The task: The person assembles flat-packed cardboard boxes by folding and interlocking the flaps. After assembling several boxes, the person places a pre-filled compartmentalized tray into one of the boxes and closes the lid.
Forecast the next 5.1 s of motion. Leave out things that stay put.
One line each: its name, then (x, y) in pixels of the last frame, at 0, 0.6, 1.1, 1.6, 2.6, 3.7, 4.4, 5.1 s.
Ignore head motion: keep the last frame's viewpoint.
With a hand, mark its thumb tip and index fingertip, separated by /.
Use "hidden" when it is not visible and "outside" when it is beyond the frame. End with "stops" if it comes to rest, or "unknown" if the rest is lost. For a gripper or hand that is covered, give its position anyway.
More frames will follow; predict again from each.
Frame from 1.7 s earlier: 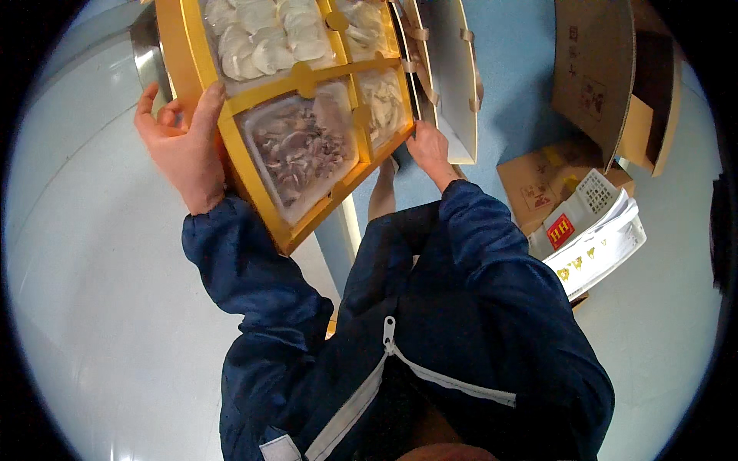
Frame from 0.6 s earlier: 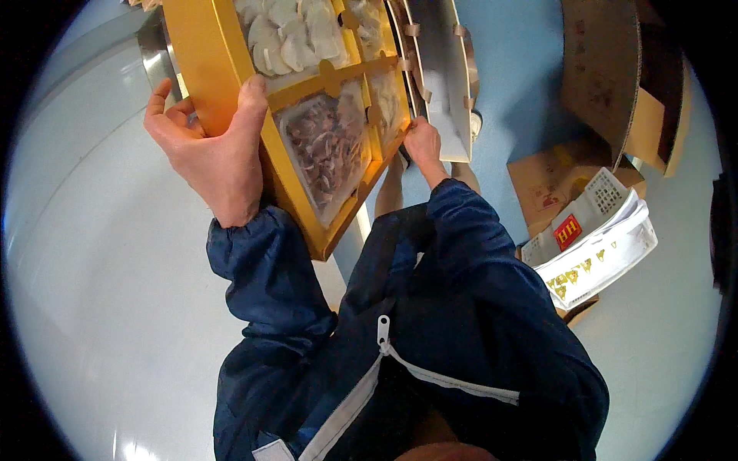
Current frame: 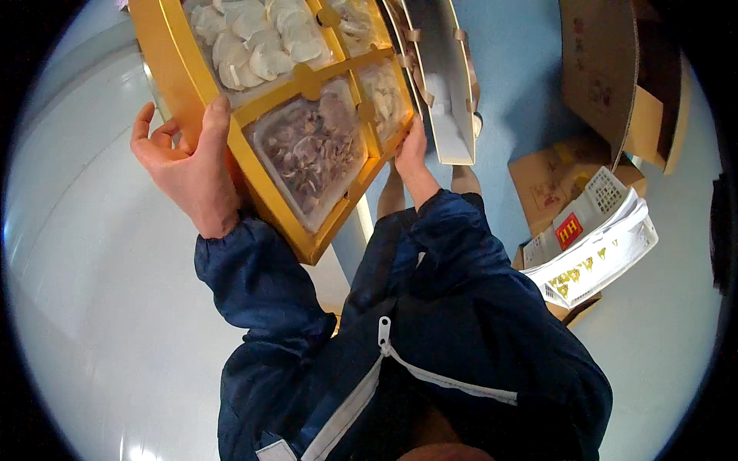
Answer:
gold compartment tray of dried foods: (294, 75) (287, 79) (285, 78) (290, 76) (282, 90) (297, 69) (316, 68) (317, 104)
left hand: (220, 97)/(154, 109) (235, 135)/(163, 139) (253, 127)/(181, 123) (280, 143)/(200, 127) (318, 209)/(240, 173) (341, 198)/(256, 162) (320, 165)/(253, 126) (311, 181)/(245, 149)
right hand: (411, 116)/(400, 115) (405, 121)/(400, 129) (401, 126)/(398, 130) (402, 131)/(402, 141) outside outside (388, 5)/(387, 3) (395, 8)/outside

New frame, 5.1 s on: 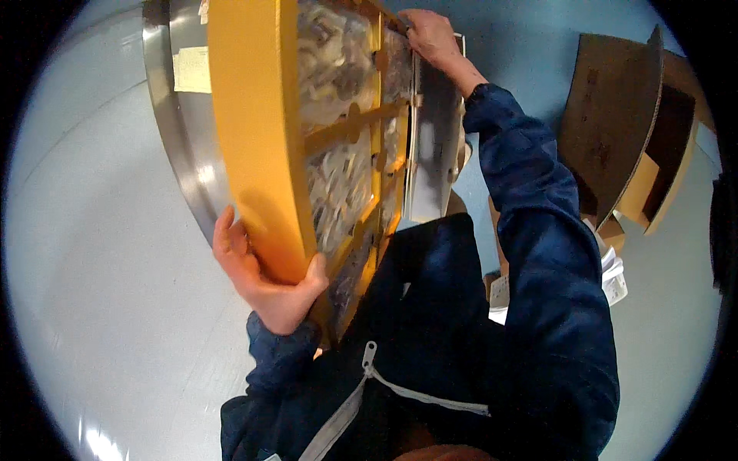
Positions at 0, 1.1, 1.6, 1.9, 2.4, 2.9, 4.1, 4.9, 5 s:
gold compartment tray of dried foods: (321, 156) (344, 222) (349, 227) (353, 241) (339, 224) (345, 242) (378, 231) (304, 187) (295, 181)
left hand: (306, 255)/(223, 208) (362, 309)/(350, 253) (409, 216)/(405, 203) (410, 202)/(419, 200) (411, 188)/(423, 191) (405, 190)/(414, 191) (357, 222)/(345, 157) (219, 234)/(175, 184) (218, 234)/(177, 188)
right hand: (413, 29)/(403, 16) (367, 228)/(456, 173) (368, 257)/(447, 219) (374, 289)/(487, 279) (378, 333)/(482, 367) (375, 359)/(480, 396) (360, 312)/(435, 322) (399, 231)/(412, 216) (398, 228)/(412, 215)

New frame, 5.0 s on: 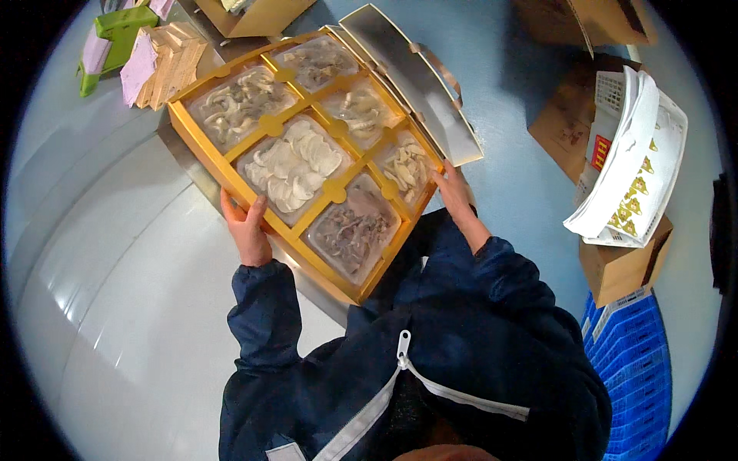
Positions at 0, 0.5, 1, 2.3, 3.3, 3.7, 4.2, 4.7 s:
gold compartment tray of dried foods: (314, 152) (310, 147) (306, 146) (312, 140) (300, 125) (292, 130) (308, 134) (310, 120)
left hand: (258, 195)/(229, 181) (248, 179)/(224, 171) (250, 168)/(220, 164) (267, 160)/(226, 162) (229, 155)/(208, 157) (231, 162)/(203, 166) (289, 145)/(225, 151) (280, 96)/(206, 98)
right hand: (433, 170)/(448, 158) (434, 155)/(433, 158) (425, 151)/(426, 154) (432, 146)/(430, 148) (421, 119)/(424, 119) (411, 131)/(417, 131) (414, 128)/(419, 128) (328, 172)/(329, 117)

